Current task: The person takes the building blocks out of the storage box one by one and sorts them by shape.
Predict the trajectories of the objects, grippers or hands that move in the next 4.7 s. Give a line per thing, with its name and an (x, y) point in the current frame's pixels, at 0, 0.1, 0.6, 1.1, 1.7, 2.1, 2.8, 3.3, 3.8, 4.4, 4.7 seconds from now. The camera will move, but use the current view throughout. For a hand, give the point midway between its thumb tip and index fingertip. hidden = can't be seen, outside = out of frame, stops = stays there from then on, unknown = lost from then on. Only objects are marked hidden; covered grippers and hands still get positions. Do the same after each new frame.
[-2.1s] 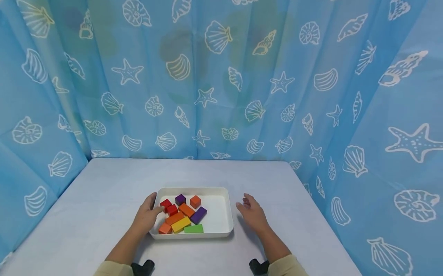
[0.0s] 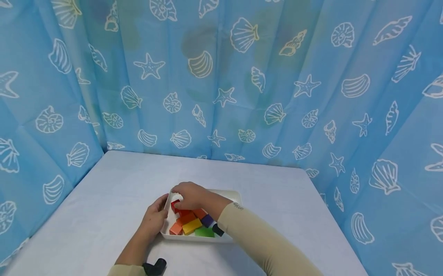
red cube: (175, 205) (176, 206) (178, 199) (209, 185) (248, 198) (247, 200) stops
right hand: (179, 199) (179, 201) (182, 200) (212, 185) (249, 197) (249, 200) (252, 191) (227, 178) (197, 195) stops

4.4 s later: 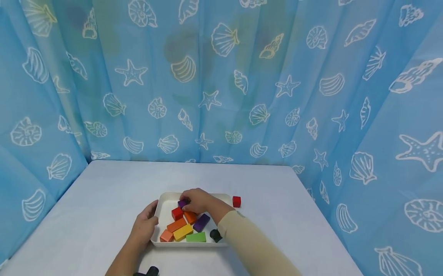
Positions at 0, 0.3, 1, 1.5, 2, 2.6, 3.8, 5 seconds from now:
purple cube: (183, 204) (183, 203) (188, 202) (192, 200) (209, 191) (252, 191) (248, 202) hidden
right hand: (186, 203) (186, 202) (190, 201) (194, 197) (210, 187) (252, 188) (249, 200) (236, 187)

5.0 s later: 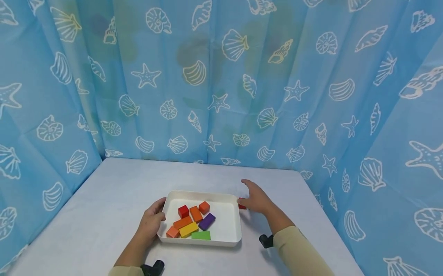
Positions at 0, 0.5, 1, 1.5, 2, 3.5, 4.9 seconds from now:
red cube: (183, 212) (183, 212) (183, 212) (183, 213) (186, 206) (265, 209) (265, 205)
right hand: (242, 188) (208, 186) (189, 202) (186, 211) (191, 203) (268, 207) (231, 187)

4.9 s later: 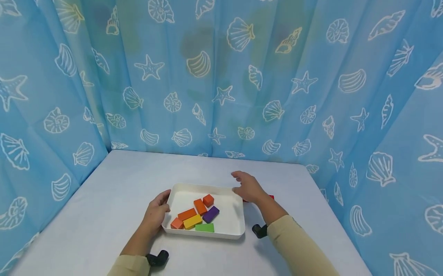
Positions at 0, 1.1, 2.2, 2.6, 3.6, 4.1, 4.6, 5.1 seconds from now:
orange cube: hidden (206, 199) (208, 192) (218, 188) (262, 186) (276, 189) (280, 199) (279, 199)
right hand: (235, 181) (210, 197) (210, 194) (221, 189) (263, 186) (277, 189) (281, 199) (280, 200)

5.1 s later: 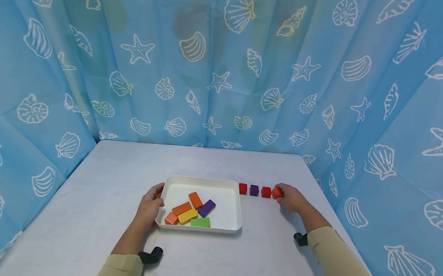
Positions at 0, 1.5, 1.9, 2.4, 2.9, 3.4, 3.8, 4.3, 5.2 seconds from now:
orange cube: (171, 219) (171, 219) (171, 217) (174, 209) (193, 200) (217, 194) (240, 191) (274, 187) (288, 193)
right hand: (277, 192) (186, 195) (175, 216) (177, 209) (195, 199) (219, 192) (242, 190) (273, 185) (287, 193)

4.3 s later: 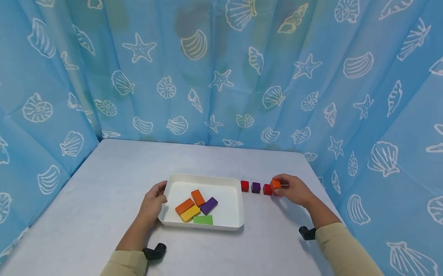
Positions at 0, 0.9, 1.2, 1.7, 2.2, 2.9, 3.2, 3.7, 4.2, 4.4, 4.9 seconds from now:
orange cube: (276, 185) (289, 190) stops
purple rectangular block: (208, 205) (208, 205) (208, 205) (208, 205) (208, 205) (208, 205) (206, 204) (205, 204) (203, 199) (206, 198) (231, 200)
right hand: (275, 183) (289, 191) (289, 191) (291, 188) (269, 176) (216, 185) (209, 199) (205, 202) (204, 198) (207, 197) (233, 197)

